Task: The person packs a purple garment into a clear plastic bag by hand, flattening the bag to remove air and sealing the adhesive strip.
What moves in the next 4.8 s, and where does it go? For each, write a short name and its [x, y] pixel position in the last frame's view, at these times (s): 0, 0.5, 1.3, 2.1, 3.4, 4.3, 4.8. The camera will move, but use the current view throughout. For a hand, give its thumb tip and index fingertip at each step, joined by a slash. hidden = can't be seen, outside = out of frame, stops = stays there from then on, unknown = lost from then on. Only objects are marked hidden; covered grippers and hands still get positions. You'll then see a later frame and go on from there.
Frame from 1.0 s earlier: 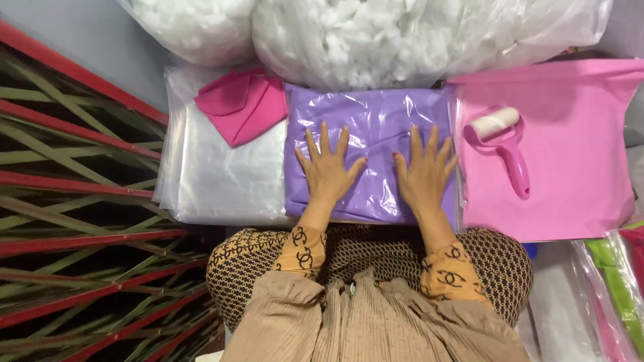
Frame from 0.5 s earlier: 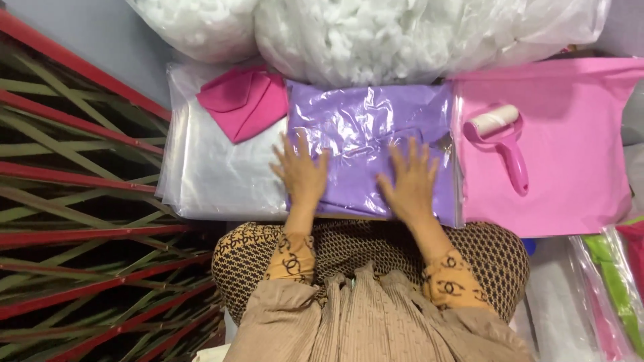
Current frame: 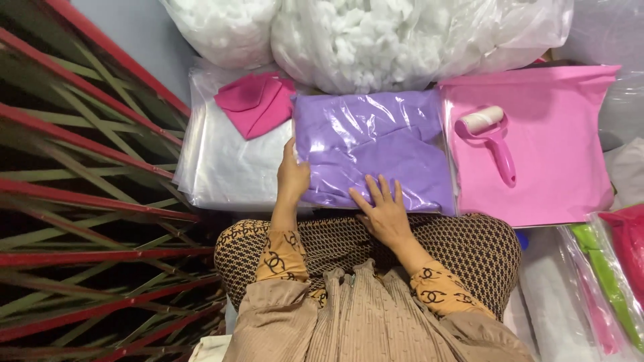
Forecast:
purple garment in clear plastic bag: [370, 151] [424, 91] [375, 171] [377, 166] [350, 171] [369, 160] [369, 160]
left hand: [309, 169]/[295, 139] [309, 151]/[282, 125] [369, 173]/[352, 146] [355, 142]/[335, 122] [310, 160]/[298, 138] [367, 140]/[355, 117] [355, 163]/[336, 139]
right hand: [364, 213]/[351, 188] [519, 131]/[517, 149] [386, 163]/[401, 135] [410, 148]/[434, 133] [387, 153]/[408, 133] [369, 131]/[378, 108] [386, 168]/[398, 146]

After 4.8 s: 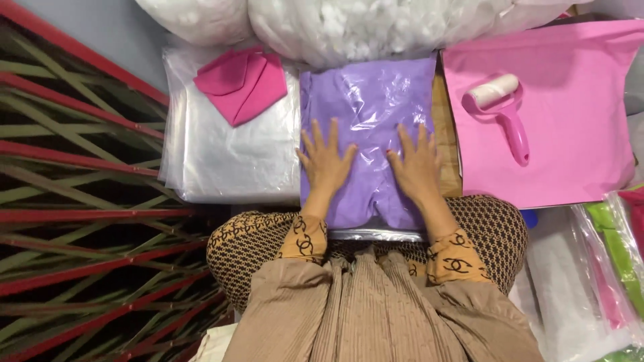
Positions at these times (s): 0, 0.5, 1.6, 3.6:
purple garment in clear plastic bag: [368, 147] [372, 157] outside outside
left hand: [353, 150]/[331, 124] [309, 151]/[300, 131] [606, 222]/[631, 185] outside
right hand: [387, 155]/[400, 129] [415, 156]/[442, 119] outside unknown

